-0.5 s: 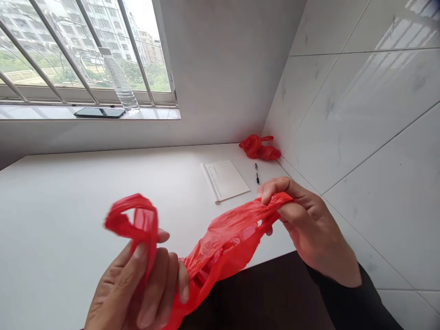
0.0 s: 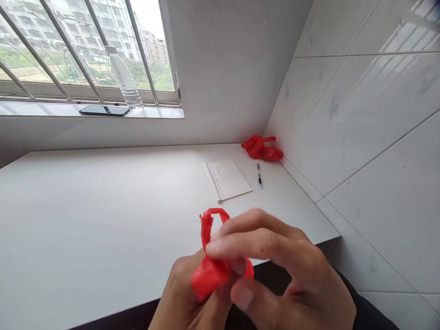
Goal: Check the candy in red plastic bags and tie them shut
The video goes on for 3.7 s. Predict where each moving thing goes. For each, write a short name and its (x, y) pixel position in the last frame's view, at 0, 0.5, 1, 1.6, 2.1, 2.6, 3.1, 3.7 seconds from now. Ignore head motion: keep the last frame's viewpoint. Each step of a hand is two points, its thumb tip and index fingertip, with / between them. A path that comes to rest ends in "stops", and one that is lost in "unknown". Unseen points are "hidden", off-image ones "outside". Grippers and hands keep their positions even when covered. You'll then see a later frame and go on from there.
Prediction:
red plastic bag of candy: (217, 270) (205, 276) (214, 264) (212, 270) (217, 272) (218, 259) (213, 257) (210, 244)
right hand: (227, 287)/(209, 251) (237, 248)/(240, 248) (223, 276)/(210, 220) (221, 268)/(221, 250) (219, 251)/(208, 249) (235, 218)/(233, 226) (224, 229)/(227, 227) (234, 216)/(237, 217)

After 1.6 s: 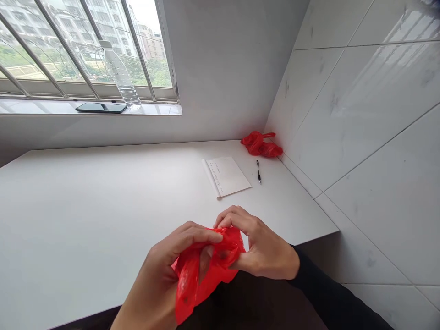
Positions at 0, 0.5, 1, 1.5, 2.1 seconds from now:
red plastic bag of candy: (210, 264) (214, 266) (216, 254) (211, 252) (207, 239)
left hand: (221, 258)/(224, 245) (203, 247)/(201, 235) (201, 242)/(215, 218) (194, 237)/(207, 215) (177, 232)/(184, 212)
right hand: (219, 262)/(219, 245) (216, 246)/(206, 244) (232, 213)/(231, 222) (221, 224)/(225, 223) (231, 212)/(235, 212)

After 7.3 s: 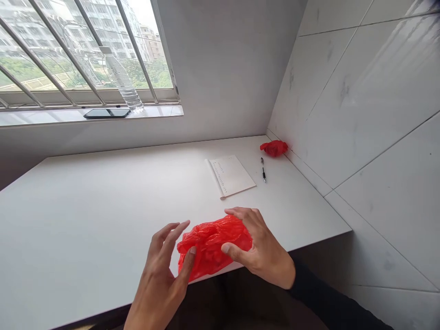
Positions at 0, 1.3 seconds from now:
left hand: (191, 247)/(188, 223) (174, 241)/(175, 235)
right hand: (225, 246)/(226, 213) (250, 210)/(251, 219)

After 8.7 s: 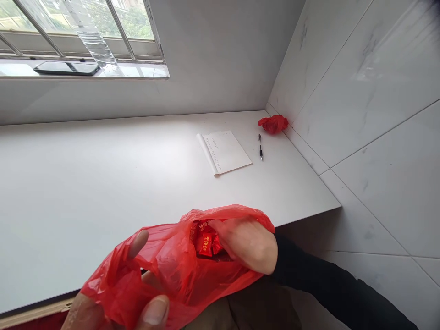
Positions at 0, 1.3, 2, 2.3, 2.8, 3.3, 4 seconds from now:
red plastic bag of candy: hidden (210, 246) (196, 259) (205, 269) (249, 288) (180, 283) (182, 281)

